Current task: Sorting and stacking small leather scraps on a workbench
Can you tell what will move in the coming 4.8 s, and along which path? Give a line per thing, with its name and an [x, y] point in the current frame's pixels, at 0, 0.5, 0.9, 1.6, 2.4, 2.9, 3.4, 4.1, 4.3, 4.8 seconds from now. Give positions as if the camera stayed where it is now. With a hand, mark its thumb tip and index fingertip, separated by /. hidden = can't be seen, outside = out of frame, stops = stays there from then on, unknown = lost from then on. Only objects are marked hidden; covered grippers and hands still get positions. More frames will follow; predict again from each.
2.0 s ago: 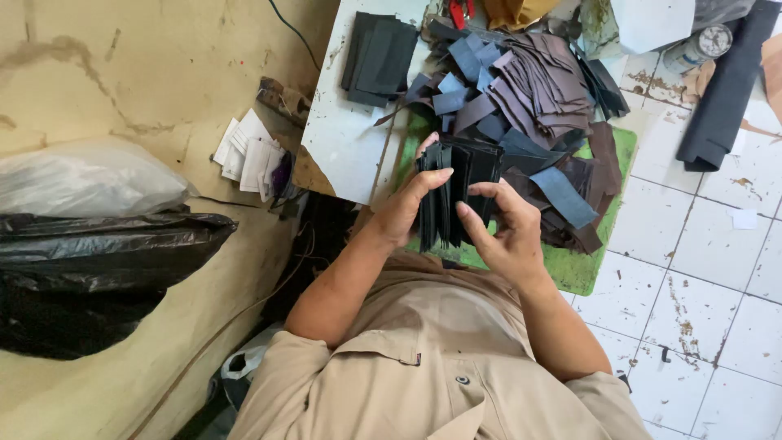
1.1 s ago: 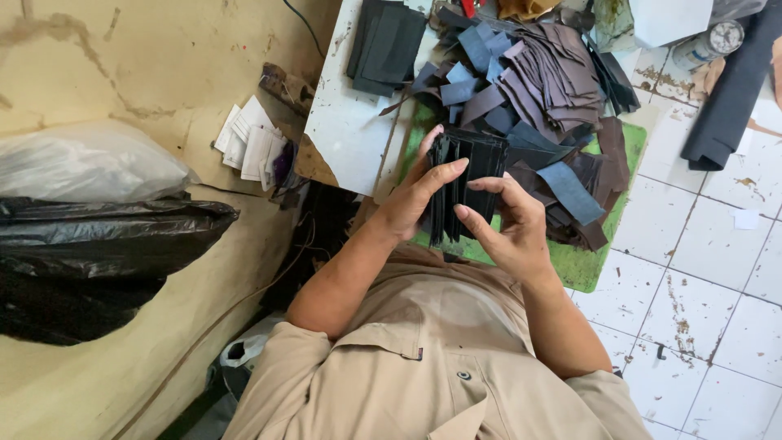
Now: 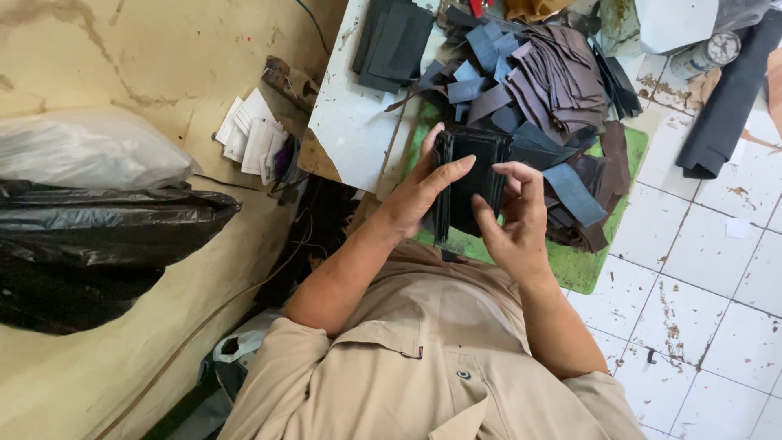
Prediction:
left hand: [473, 160]/[449, 114] [473, 168]/[454, 119] [473, 170]/[453, 119] [477, 165]/[452, 118] [476, 168]/[456, 117] [471, 166]/[450, 119] [474, 163]/[448, 118] [449, 159]/[444, 122] [429, 154]/[432, 129] [424, 153]/[430, 122]
right hand: [486, 197]/[505, 167] [469, 208]/[473, 194] [471, 207]/[478, 196] [463, 217]/[469, 195] [462, 216]/[469, 193] [466, 206]/[472, 188] [456, 213]/[465, 187] [454, 220]/[466, 196] [473, 203]/[476, 201] [447, 232]/[478, 209]

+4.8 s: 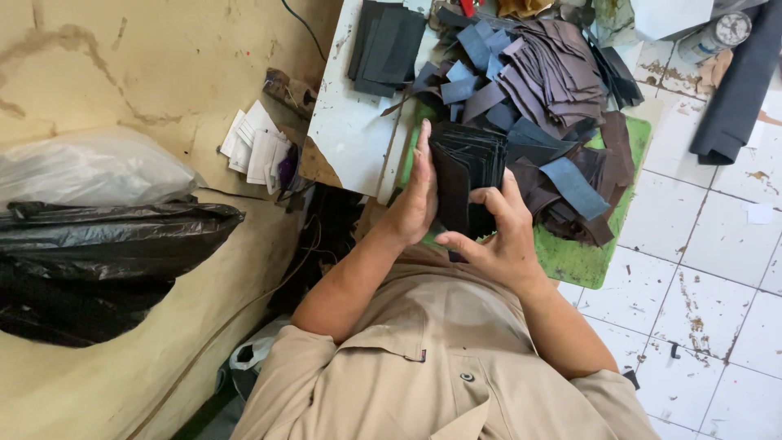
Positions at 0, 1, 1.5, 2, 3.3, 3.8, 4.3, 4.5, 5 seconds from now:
stack of black leather rectangles: [467, 178] [466, 185] [458, 186] [459, 183] [468, 183] [458, 184] [511, 255] [593, 314] [526, 354]
small blue-grey leather strip: hidden hidden hidden hidden [441, 185] [433, 200] [424, 214] stops
left hand: [416, 153]/[423, 122] [424, 183]/[413, 152] [427, 175]/[424, 133] [462, 198]/[447, 178] [432, 183]/[446, 198] [461, 197]/[458, 191] [569, 296]/[576, 220] [581, 350]/[621, 307] [566, 389]/[594, 365]
right hand: [443, 230]/[473, 205] [508, 178]/[488, 172] [501, 192]/[478, 203] [480, 203]/[481, 201] [495, 182]/[490, 198] [527, 187]/[520, 160] [581, 283]/[615, 255] [665, 349]/[683, 343] [571, 383]/[569, 385]

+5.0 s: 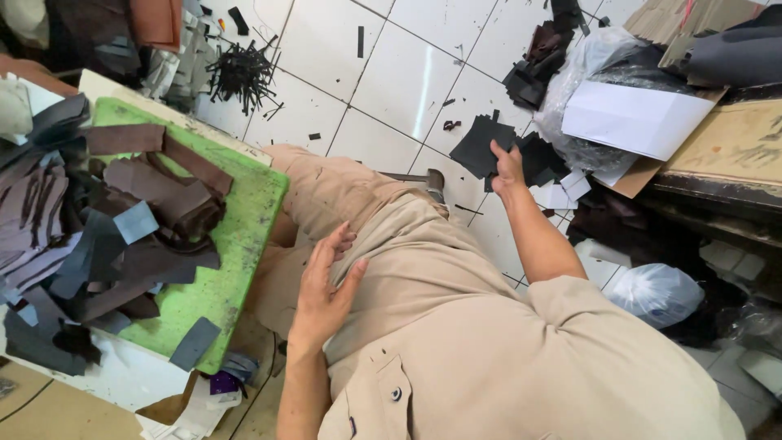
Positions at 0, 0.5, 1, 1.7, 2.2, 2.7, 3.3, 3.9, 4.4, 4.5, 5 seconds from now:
stack of black leather rectangles: [484, 145] [478, 99] stops
stack of dark green-black leather pieces: [44, 343] [44, 343] [44, 343] [44, 343] [44, 343] [44, 343] [44, 343] [44, 343] [50, 324] [49, 323] [26, 374]
small blue-grey leather strip: [194, 343] [194, 343] [194, 343] [175, 367] [178, 365] [126, 376] outside stops
single black leather rectangle: hidden hidden hidden [101, 254] [101, 254] [105, 256] [75, 342] [17, 354] [61, 312] [60, 311] hidden
blue leather strip: [134, 222] [134, 222] [134, 222] [134, 222] [134, 222] hidden hidden [93, 286] [88, 281] [94, 280] [94, 295]
left hand: [365, 262]/[347, 223] [369, 262]/[352, 224] [314, 279]/[321, 290] [178, 361]/[153, 365] [203, 355]/[179, 357] [181, 334]/[148, 333] [54, 388]/[57, 386] [12, 385]/[6, 384] [51, 321]/[45, 353] [50, 320]/[45, 348] [70, 373]/[14, 406]
right hand: [488, 136]/[496, 133] [521, 108]/[549, 115] [452, 140]/[455, 135] [158, 294]/[134, 292] [162, 348]/[124, 353] [115, 273]/[90, 276] [47, 334]/[24, 327] [60, 308]/[31, 310] [66, 312]/[37, 309] [74, 310]/[46, 307] [77, 341]/[28, 343]

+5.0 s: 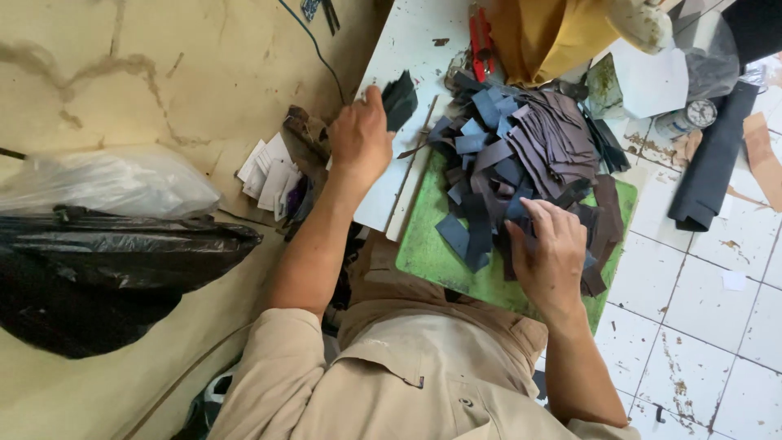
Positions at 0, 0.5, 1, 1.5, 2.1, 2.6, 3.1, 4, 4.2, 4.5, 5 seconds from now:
stack of dark green-black leather pieces: [395, 103] [414, 164] [427, 208] [422, 219] [427, 221] [428, 223] [432, 225] [435, 222] stops
blue leather strip: [523, 215] [563, 240] stops
left hand: [390, 136]/[369, 95] [424, 175]/[407, 144] [443, 186]/[435, 176] [445, 197]/[448, 192] [445, 205]/[443, 197] [450, 205]/[445, 194] [446, 203]/[441, 183] [450, 208]/[444, 195] [446, 205]/[440, 191] [447, 213]/[441, 201] [450, 204]/[444, 183]
right hand: [508, 223]/[521, 198] [452, 231]/[475, 184] [425, 251]/[441, 199] [443, 237]/[446, 215] [450, 232]/[455, 204] [454, 236]/[463, 203] [453, 234]/[466, 205] [461, 236]/[460, 232] [467, 232]/[468, 231] [466, 231]/[478, 217] [446, 239]/[457, 223]

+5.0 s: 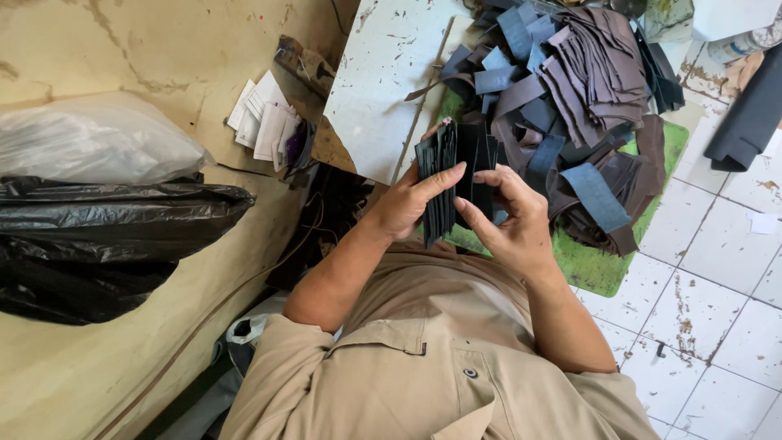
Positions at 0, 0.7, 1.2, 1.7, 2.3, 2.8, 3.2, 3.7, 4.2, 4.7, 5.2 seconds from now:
left hand: [467, 160]/[459, 131] [463, 156]/[457, 129] [469, 160]/[466, 140] [468, 154]/[462, 134] [473, 172]/[463, 141] [472, 183]/[456, 130] [472, 180]/[464, 135] [469, 181]/[465, 143] [461, 184]/[454, 151] [465, 177]/[459, 146] [467, 177]/[459, 150]
right hand: [461, 200]/[474, 181] [455, 201]/[463, 184] [479, 195]/[488, 168] [464, 196]/[472, 184] [466, 197]/[469, 186] [472, 196]/[471, 191] [471, 200]/[471, 189] [472, 198]/[470, 188] [477, 199]/[476, 180] [473, 196]/[466, 186] [474, 198]/[483, 172]

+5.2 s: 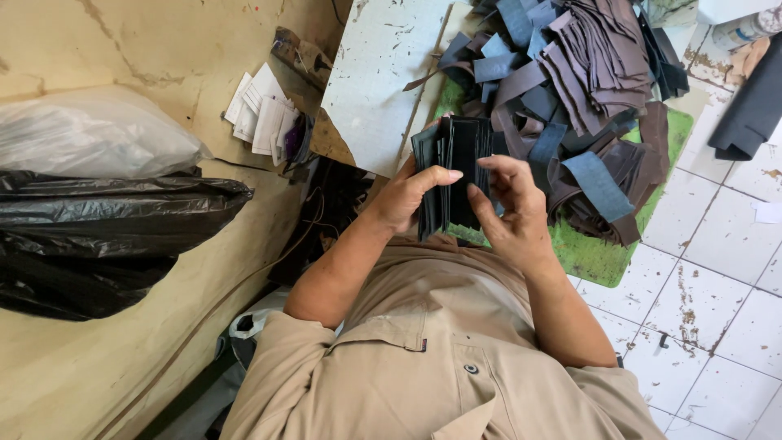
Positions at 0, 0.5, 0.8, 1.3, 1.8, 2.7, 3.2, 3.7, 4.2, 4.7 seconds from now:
left hand: [467, 168]/[458, 140] [467, 161]/[462, 138] [469, 171]/[467, 142] [465, 170]/[470, 161] [467, 158]/[460, 132] [459, 145]/[437, 110] [464, 140]/[446, 102] [458, 139]/[436, 106] [460, 142]/[443, 109] [458, 143]/[441, 111]
right hand: [475, 189]/[483, 163] [459, 199]/[468, 181] [462, 199]/[471, 182] [472, 193]/[473, 183] [459, 199]/[468, 177] [449, 209]/[465, 187] [455, 204]/[469, 184] [476, 200]/[471, 175] [459, 206]/[462, 192] [471, 195]/[469, 175]

